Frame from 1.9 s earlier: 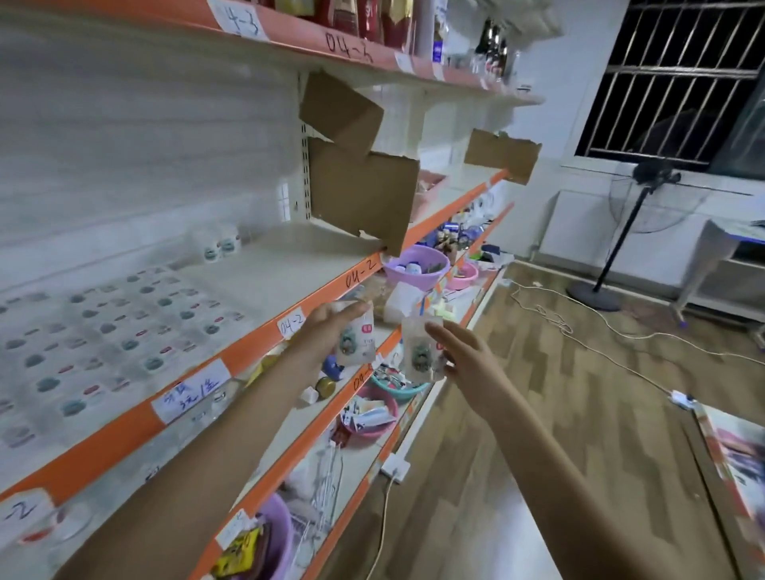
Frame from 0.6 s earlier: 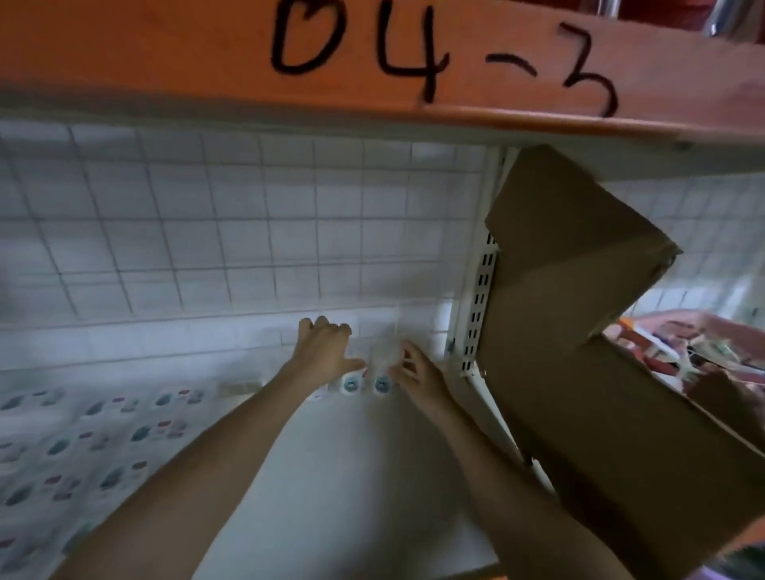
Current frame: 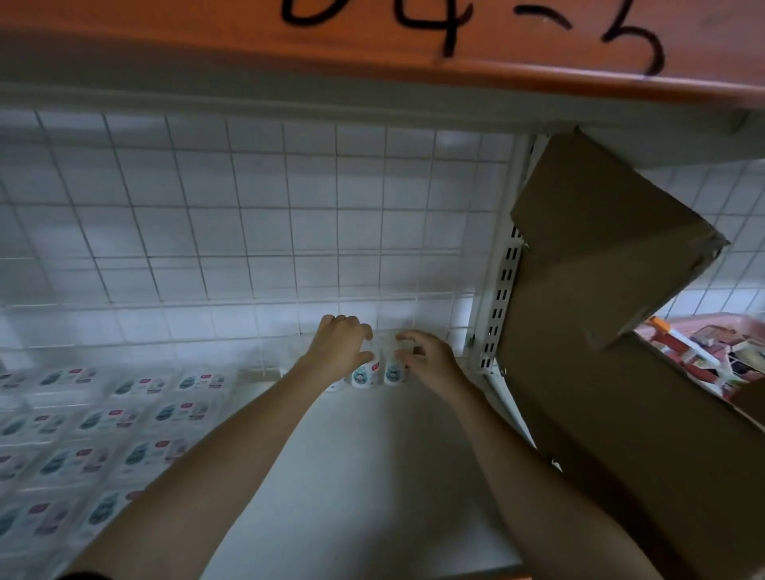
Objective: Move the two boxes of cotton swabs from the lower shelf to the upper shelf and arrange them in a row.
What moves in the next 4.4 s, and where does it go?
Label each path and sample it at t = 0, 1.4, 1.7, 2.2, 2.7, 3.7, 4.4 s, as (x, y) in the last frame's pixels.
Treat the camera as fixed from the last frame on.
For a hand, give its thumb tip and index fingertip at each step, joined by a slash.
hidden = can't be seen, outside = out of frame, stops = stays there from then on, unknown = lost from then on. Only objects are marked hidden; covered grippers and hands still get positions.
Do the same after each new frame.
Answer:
left hand: (374, 347)/(370, 328) (307, 497)/(307, 462) outside unknown
right hand: (399, 349)/(398, 335) (347, 521)/(351, 474) outside unknown

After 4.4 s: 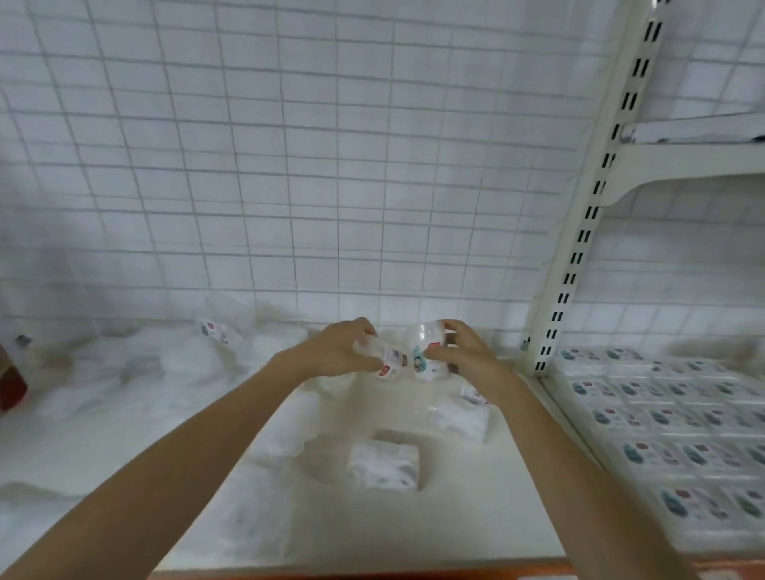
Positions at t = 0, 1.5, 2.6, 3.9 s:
round cotton swab container: (382, 358) (474, 403) outside outside
round cotton swab container: (429, 352) (564, 439) outside outside
left hand: (385, 361)/(377, 334) (515, 373)/(506, 382) outside outside
right hand: (422, 352)/(428, 326) (580, 416)/(571, 398) outside outside

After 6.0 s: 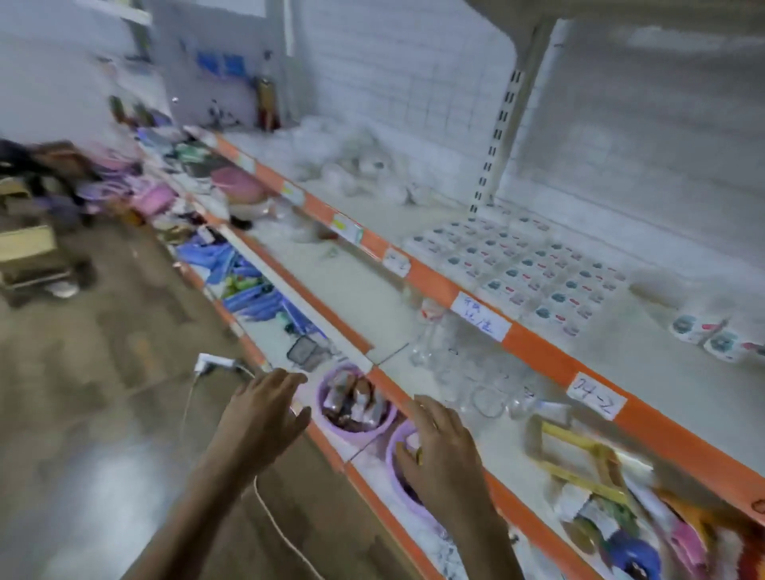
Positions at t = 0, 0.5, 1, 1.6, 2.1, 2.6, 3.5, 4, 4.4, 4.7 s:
round cotton swab container: hidden hidden hidden hidden (373, 168) (372, 153) (368, 146) (352, 137) (349, 140) (343, 160)
round cotton swab container: hidden hidden hidden hidden (397, 157) (393, 148) (383, 136) (369, 142) (361, 138) (349, 170)
left hand: (301, 413)/(299, 391) (175, 357)/(176, 346) (259, 210)/(265, 195) (354, 144)/(360, 136) (369, 175)/(382, 162) (364, 149)/(382, 144) (369, 136)/(381, 130) (354, 125)/(368, 125) (355, 121)/(368, 124) (347, 145)/(363, 145)
right hand: (390, 449)/(396, 412) (246, 367)/(250, 347) (316, 228)/(325, 210) (380, 155)/(388, 143) (387, 155)/(407, 151) (391, 137)/(407, 138) (377, 135)/(395, 134) (371, 120)/(381, 127) (369, 119)/(373, 126) (353, 153)/(370, 158)

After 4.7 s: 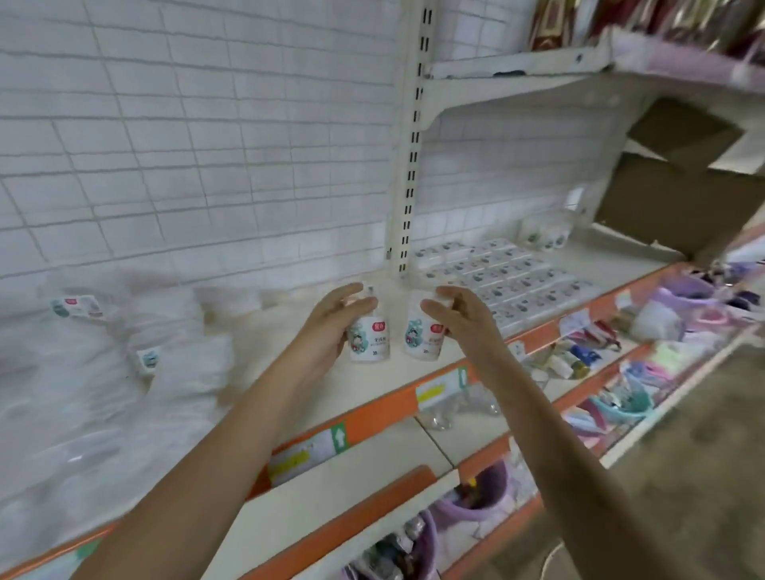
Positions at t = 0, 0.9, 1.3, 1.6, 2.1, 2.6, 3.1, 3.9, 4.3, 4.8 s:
round cotton swab container: (368, 328) outside outside (716, 285) (641, 229) (604, 217) (596, 221) (594, 221) (596, 222) (611, 218)
round cotton swab container: (424, 326) outside outside (764, 297) (676, 231) (626, 214) (608, 217) (607, 217) (607, 217) (621, 214)
left hand: (376, 303)/(371, 287) outside outside/(750, 315) (716, 275)/(700, 265) (645, 232)/(626, 221) (591, 217)/(576, 210) (581, 224)/(570, 217) (576, 222)/(566, 214) (579, 221)/(568, 214) (573, 201)/(564, 199)
right hand: (425, 303)/(436, 291) outside outside (757, 289)/(750, 279) (674, 231)/(671, 223) (606, 218)/(603, 211) (585, 221)/(578, 215) (584, 220)/(576, 212) (585, 219)/(576, 211) (580, 212)/(572, 207)

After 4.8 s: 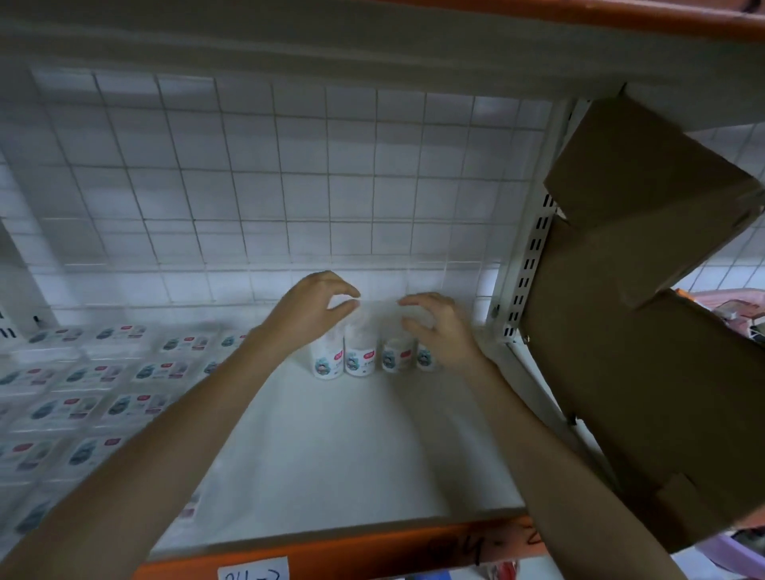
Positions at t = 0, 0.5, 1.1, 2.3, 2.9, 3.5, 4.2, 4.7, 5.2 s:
left hand: (355, 298)/(357, 292) (331, 339)/(332, 327) (308, 392)/(304, 363) unknown
right hand: (398, 320)/(396, 306) (357, 338)/(356, 333) (378, 407)/(381, 370) unknown

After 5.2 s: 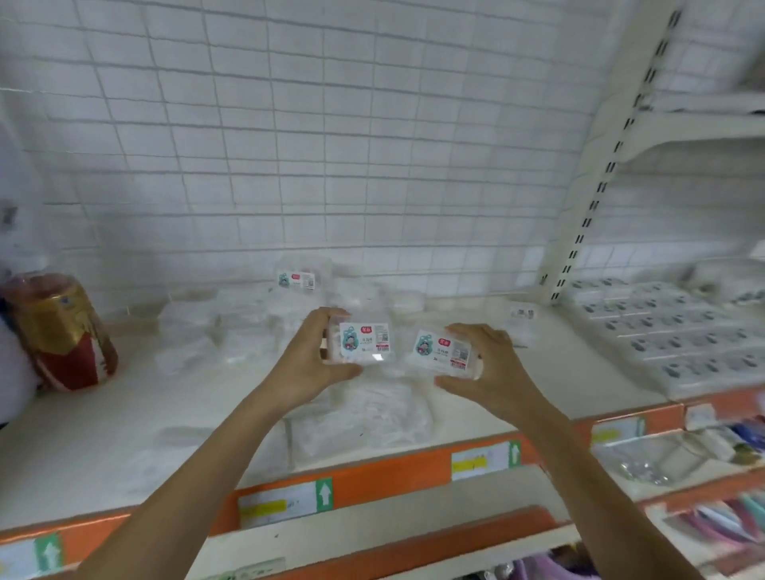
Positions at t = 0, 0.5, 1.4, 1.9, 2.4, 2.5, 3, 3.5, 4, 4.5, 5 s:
flat clear cotton swab box: (361, 341) (643, 410) outside (658, 276) (641, 280) (639, 281) (648, 279) (648, 279) hidden hidden hidden
flat clear cotton swab box: (443, 353) (752, 454) outside (754, 300) (667, 279) (666, 279) (684, 277) (684, 277) hidden hidden hidden
left hand: (364, 365)/(352, 317) (655, 440)/(637, 378) outside/(754, 341) (668, 288)/(644, 264) (646, 286)/(626, 271) (643, 287)/(624, 272) (657, 289)/(636, 264) (724, 359)/(681, 356) (724, 561)/(676, 535) (583, 552)/(539, 517) (336, 367)/(315, 346)
right hand: (437, 379)/(448, 326) (743, 483)/(758, 421) outside (759, 315)/(748, 285) (676, 290)/(662, 273) (673, 289)/(662, 276) (710, 272)/(679, 270) outside/(722, 336) outside/(719, 483) (606, 453)/(571, 424) (393, 368)/(370, 327)

